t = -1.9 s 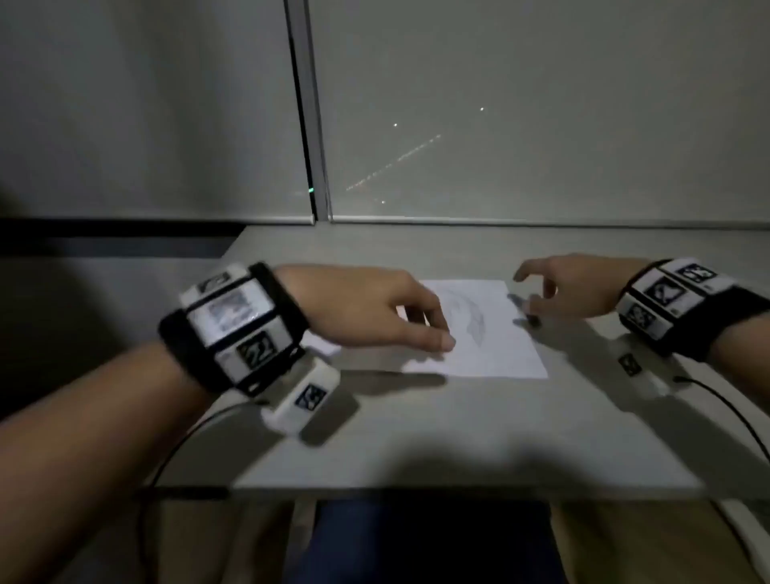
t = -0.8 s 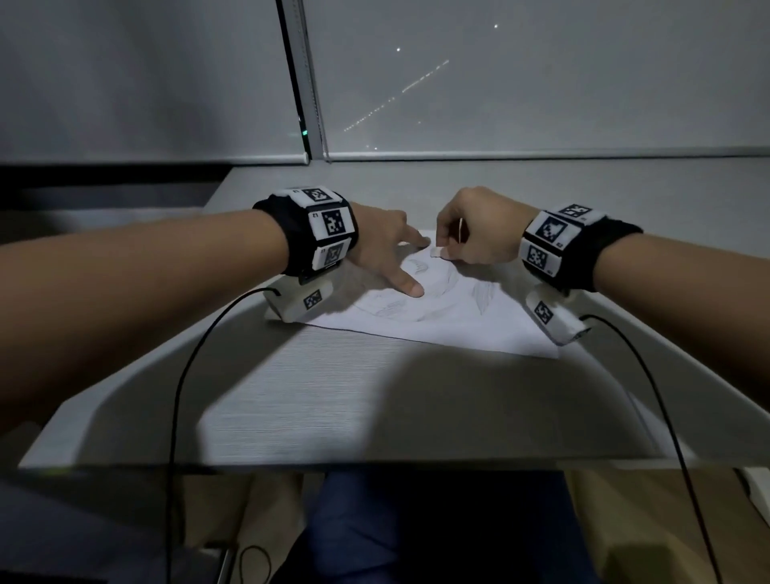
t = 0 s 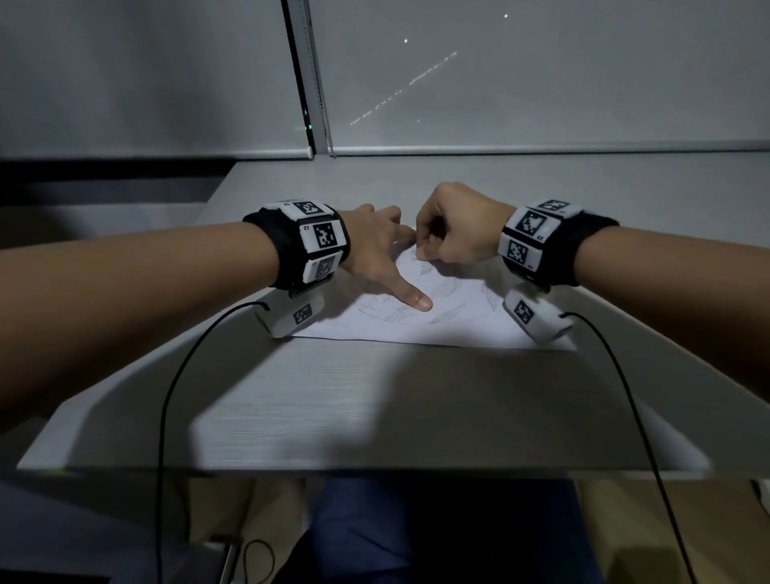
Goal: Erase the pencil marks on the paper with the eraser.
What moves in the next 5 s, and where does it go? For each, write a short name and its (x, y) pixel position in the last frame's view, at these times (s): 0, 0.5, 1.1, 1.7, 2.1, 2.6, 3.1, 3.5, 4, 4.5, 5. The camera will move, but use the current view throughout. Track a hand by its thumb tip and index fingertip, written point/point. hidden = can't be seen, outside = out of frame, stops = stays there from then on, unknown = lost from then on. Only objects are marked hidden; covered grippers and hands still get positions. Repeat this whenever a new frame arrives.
white paper sheet with pencil marks: (417, 284) (417, 284) (417, 284) (417, 284) (417, 284) (417, 284) (417, 284) (417, 284) (408, 278) (401, 276) (401, 276)
small white eraser: (420, 254) (419, 251) (422, 270) (427, 262) (419, 264) (412, 248) (403, 250) (429, 249) (442, 253) (433, 266) (427, 272)
left hand: (432, 303)/(415, 247) (430, 305)/(417, 243) (436, 310)/(432, 254) (436, 309)/(433, 248) (434, 308)/(430, 252) (432, 305)/(413, 248) (435, 309)/(407, 254) (432, 307)/(423, 233) (449, 307)/(438, 247) (450, 312)/(432, 258) (451, 312)/(436, 259)
right hand: (421, 253)/(426, 254) (422, 249)/(429, 251) (427, 266)/(436, 271) (424, 263)/(434, 262) (420, 264)/(430, 265) (417, 246)/(422, 251) (413, 248)/(417, 254) (430, 247)/(442, 249) (445, 253)/(454, 252) (437, 264)/(444, 265) (433, 269)/(441, 270)

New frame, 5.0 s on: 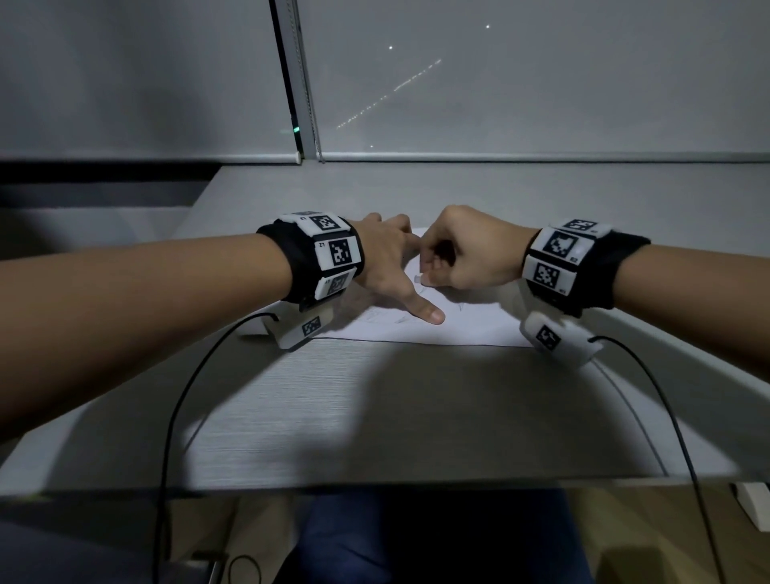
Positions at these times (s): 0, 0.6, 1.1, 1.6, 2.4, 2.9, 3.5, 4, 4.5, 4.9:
small white eraser: (420, 279) (433, 258) (437, 260) (441, 259) (455, 252) (451, 249) (453, 256) (459, 271) (459, 280) (449, 289)
left hand: (445, 320)/(428, 266) (444, 319)/(427, 248) (447, 319)/(441, 253) (450, 321)/(447, 246) (450, 317)/(442, 239) (457, 316)/(447, 250) (459, 324)/(459, 250) (464, 327)/(459, 246) (468, 332)/(459, 252) (465, 326)/(463, 257)
right hand: (425, 276)/(434, 277) (442, 256)/(446, 263) (442, 258)/(449, 264) (446, 256)/(454, 261) (456, 254)/(468, 253) (454, 249)/(464, 252) (456, 256)/(465, 258) (463, 271)/(473, 272) (464, 280)/(474, 280) (454, 290)/(463, 288)

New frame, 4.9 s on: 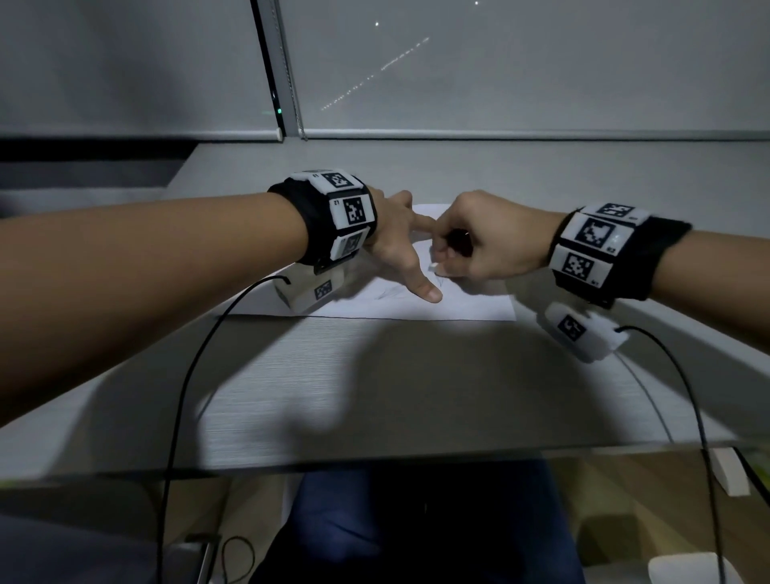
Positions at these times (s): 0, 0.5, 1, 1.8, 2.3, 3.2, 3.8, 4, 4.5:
white paper sheet with pencil marks: (372, 259) (372, 259) (372, 259) (372, 259) (372, 259) (372, 259) (390, 251) (392, 244) (389, 243)
small white eraser: (434, 267) (430, 262) (441, 256) (445, 268) (441, 258) (445, 242) (448, 240) (437, 239) (433, 243)
left hand: (450, 303)/(449, 235) (447, 303)/(445, 238) (449, 303)/(448, 231) (447, 303)/(449, 230) (451, 304)/(444, 237) (438, 300)/(438, 212) (438, 273)/(399, 223) (451, 280)/(413, 212) (451, 303)/(430, 234)
right hand: (440, 268)/(448, 266) (436, 261)/(443, 261) (446, 255)/(455, 256) (449, 264)/(463, 267) (443, 257)/(453, 257) (449, 239)/(457, 242) (449, 240)/(466, 241) (435, 240)/(447, 238) (438, 241)/(447, 242)

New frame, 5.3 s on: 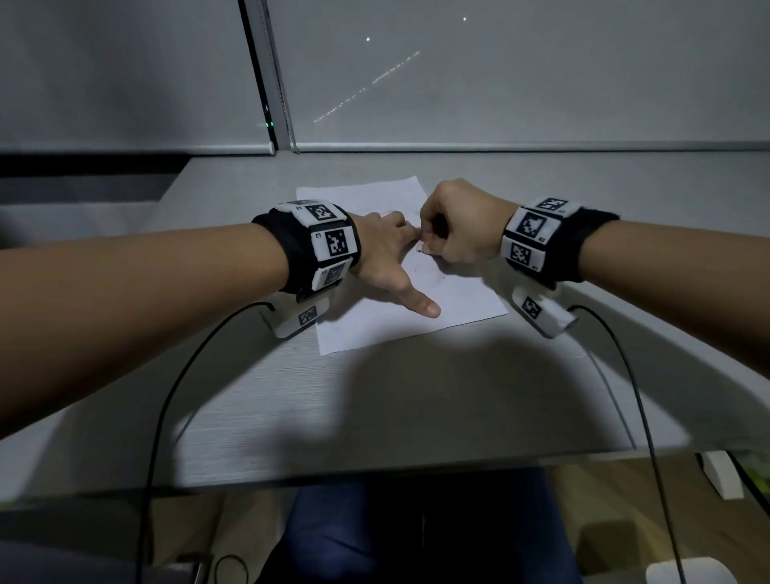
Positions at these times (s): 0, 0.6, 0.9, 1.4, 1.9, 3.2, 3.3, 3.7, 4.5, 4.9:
small white eraser: (420, 247) (427, 278) (443, 263) (438, 273) (434, 235) (430, 251) (430, 256) (432, 257) (435, 260) (434, 270)
left hand: (440, 310)/(417, 239) (438, 314)/(430, 242) (445, 319)/(440, 242) (448, 318)/(440, 246) (414, 319)/(417, 222) (441, 313)/(421, 236) (442, 312)/(419, 238) (440, 313)/(426, 239) (447, 319)/(431, 242) (450, 317)/(434, 251)
right hand: (428, 244)/(432, 250) (433, 277)/(443, 278) (448, 260)/(460, 266) (440, 269)/(454, 273) (450, 228)/(447, 235) (434, 249)/(444, 252) (436, 255)/(444, 257) (439, 255)/(446, 257) (441, 256)/(451, 260) (437, 268)/(449, 270)

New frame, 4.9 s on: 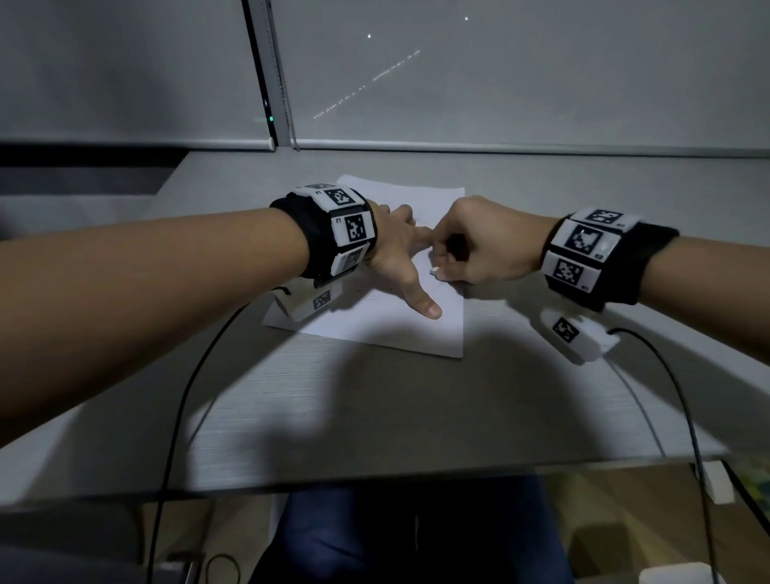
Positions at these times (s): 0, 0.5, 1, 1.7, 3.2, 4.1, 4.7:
small white eraser: (436, 272) (430, 283) (442, 275) (426, 289) (422, 240) (421, 249) (416, 283)
left hand: (451, 321)/(436, 252) (451, 330)/(441, 256) (454, 335)/(444, 249) (448, 332)/(437, 264) (436, 308)/(416, 240) (425, 310)/(416, 238) (423, 309)/(416, 244)
right hand: (439, 270)/(451, 273) (436, 281)/(452, 281) (445, 277)/(461, 276) (433, 287)/(448, 288) (428, 239)/(435, 241) (430, 249)/(434, 251) (423, 281)/(430, 279)

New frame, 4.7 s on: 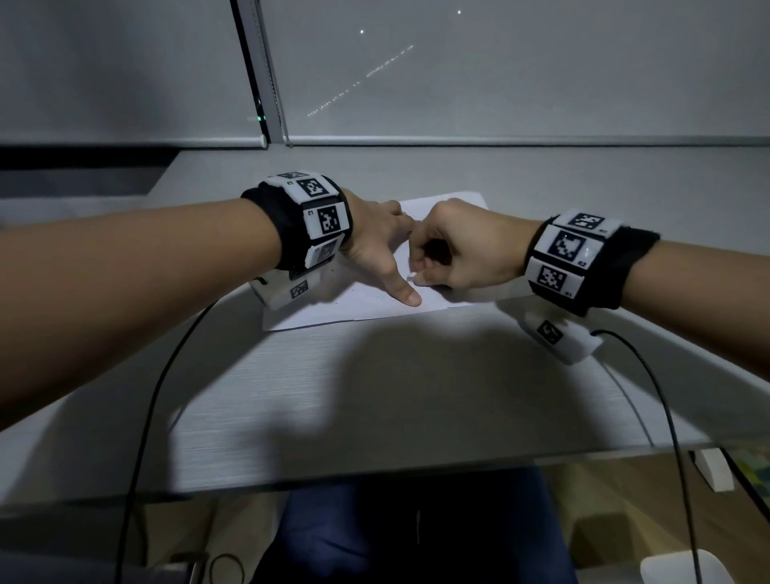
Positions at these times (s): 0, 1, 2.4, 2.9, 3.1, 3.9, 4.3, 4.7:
small white eraser: (411, 278) (423, 255) (429, 244) (435, 257) (419, 282) (436, 243) (439, 246) (444, 250)
left hand: (419, 304)/(411, 239) (413, 306)/(413, 228) (420, 311)/(430, 231) (426, 310)/(430, 231) (421, 307)/(423, 241) (427, 308)/(432, 232) (426, 314)/(439, 235) (434, 318)/(452, 248)
right hand: (418, 276)/(425, 274) (427, 254)/(435, 253) (434, 246)/(441, 246) (438, 258)/(445, 256) (425, 281)/(434, 278) (445, 239)/(448, 241) (444, 246)/(449, 248) (448, 253)/(458, 254)

